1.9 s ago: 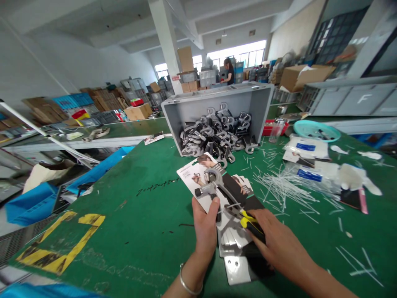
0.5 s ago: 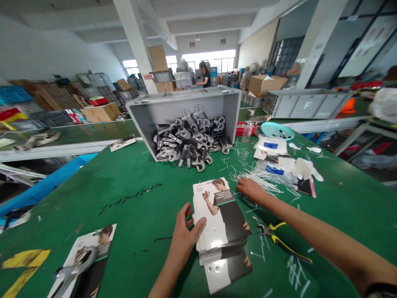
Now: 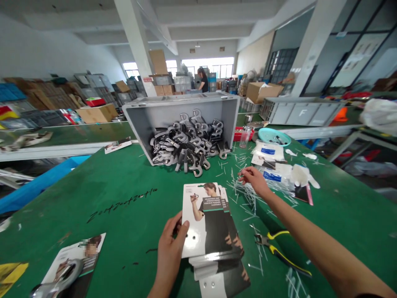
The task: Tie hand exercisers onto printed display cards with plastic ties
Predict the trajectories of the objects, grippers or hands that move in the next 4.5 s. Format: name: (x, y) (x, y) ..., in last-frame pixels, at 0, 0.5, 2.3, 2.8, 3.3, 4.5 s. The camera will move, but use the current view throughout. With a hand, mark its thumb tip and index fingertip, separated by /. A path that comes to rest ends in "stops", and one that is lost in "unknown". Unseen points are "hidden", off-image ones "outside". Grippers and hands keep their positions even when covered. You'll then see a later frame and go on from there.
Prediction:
printed display card: (207, 218) (182, 238) hidden hidden hidden (188, 230)
white plastic tie: (239, 178) (238, 181) hidden hidden (186, 218) (185, 219)
left hand: (188, 222)/(185, 212) (174, 235)/(173, 222) unknown

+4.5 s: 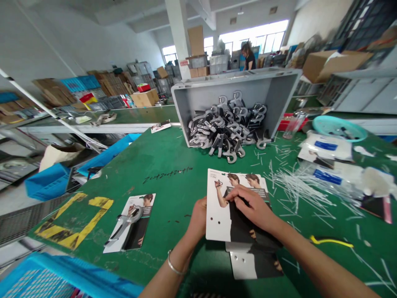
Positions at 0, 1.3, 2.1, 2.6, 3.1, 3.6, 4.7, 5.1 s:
printed display card: (230, 207) (227, 200) (229, 207) (225, 198) (248, 214) stops
white plastic tie: hidden hidden hidden (281, 163) (283, 179) (301, 255) (281, 279) (389, 264)
left hand: (220, 208)/(222, 209) (218, 194)/(215, 188) (221, 200)/(218, 192) (204, 200)/(204, 193) (212, 199)/(211, 192) (276, 253)/(279, 248) (303, 293)/(292, 297) outside
right hand: (236, 198)/(229, 202) (232, 197)/(230, 198) (283, 184)/(276, 182) (285, 161)/(282, 161) (302, 163)/(295, 166) (325, 202)/(316, 206) (299, 274)/(293, 279) outside/(392, 283)

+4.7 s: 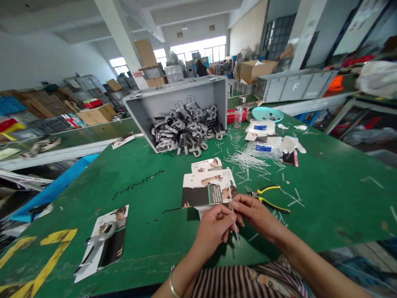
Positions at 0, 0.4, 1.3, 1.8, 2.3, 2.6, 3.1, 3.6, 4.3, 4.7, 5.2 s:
printed display card: (209, 189) (209, 189) (209, 189) (209, 189) (209, 189) (209, 189) (209, 189) (212, 191) (193, 192) (195, 194) (195, 195)
white plastic tie: (235, 222) (294, 189) (318, 174) stops
white plastic tie: hidden hidden hidden (267, 167) (226, 204) (221, 201) (225, 198) (227, 163) (187, 162) (184, 168) (183, 169)
left hand: (235, 215)/(233, 222) (235, 231)/(235, 242) unknown
right hand: (232, 205)/(233, 212) (292, 188)/(288, 196) (248, 168)/(251, 165) (267, 169)/(266, 172) (232, 201)/(232, 201) (224, 196)/(225, 199) (224, 199)/(226, 205) (224, 164)/(225, 166) (182, 165)/(183, 168) (180, 171)/(181, 173) (179, 170)/(181, 173)

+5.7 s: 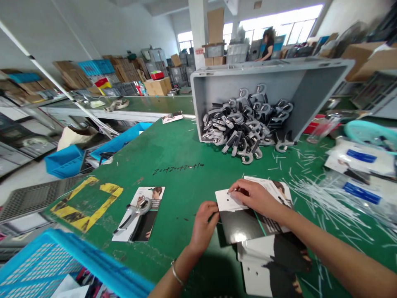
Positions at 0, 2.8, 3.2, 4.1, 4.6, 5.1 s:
printed display card: (239, 216) (268, 218) stops
grey and black hand exerciser: hidden outside (279, 201) (274, 216) stops
white plastic tie: (231, 193) (301, 246) hidden hidden hidden hidden
right hand: (233, 193)/(230, 194) outside/(324, 296) (306, 226)/(289, 200) (281, 223)/(277, 226) (282, 246)/(269, 230) (282, 227)/(274, 225)

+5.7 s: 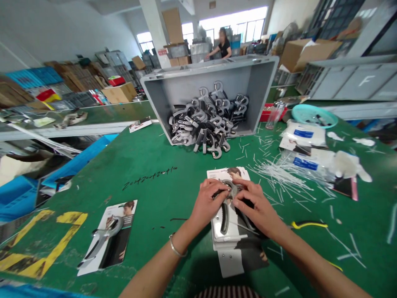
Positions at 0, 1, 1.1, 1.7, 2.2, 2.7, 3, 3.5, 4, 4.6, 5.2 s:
left hand: (229, 192)/(231, 192) (229, 194)/(232, 193) (228, 194)/(231, 193) (229, 195)/(231, 194) (227, 189)/(227, 192) (234, 227)/(235, 220) (219, 224)/(217, 217) (209, 220)/(216, 217) (221, 218)/(222, 216) (223, 220)/(225, 220) (223, 220)/(226, 219)
right hand: (235, 199)/(235, 204) (233, 203)/(233, 207) (233, 203)/(233, 207) (232, 203)/(233, 206) (235, 199)/(231, 193) (234, 197)/(230, 193) (233, 230)/(232, 228) (230, 225)/(229, 229) (232, 217)/(235, 222) (231, 218)/(233, 224) (230, 218)/(231, 223)

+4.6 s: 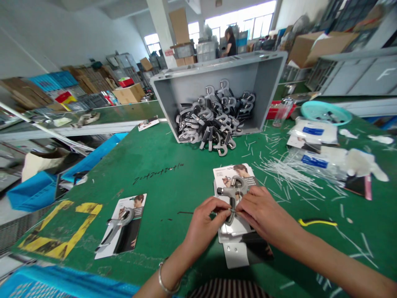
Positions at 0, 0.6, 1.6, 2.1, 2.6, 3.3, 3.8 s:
yellow and black cutting pliers: (305, 225) (305, 225) (305, 225) (305, 225) (286, 216) (253, 199) (247, 209)
printed display card: (239, 200) (239, 200) (239, 200) (216, 205) (227, 201) stops
grey and black hand exerciser: (238, 195) (237, 194) (235, 190) (216, 199) (227, 198) (231, 196) (228, 198)
left hand: (229, 212)/(231, 212) (229, 212)/(232, 211) (227, 218)/(226, 205) (201, 199)/(203, 196) (218, 205)/(218, 202) (224, 202)/(221, 198) (218, 201)/(220, 203)
right hand: (237, 210)/(239, 216) (236, 210)/(237, 215) (232, 213)/(231, 216) (311, 245)/(311, 215) unknown

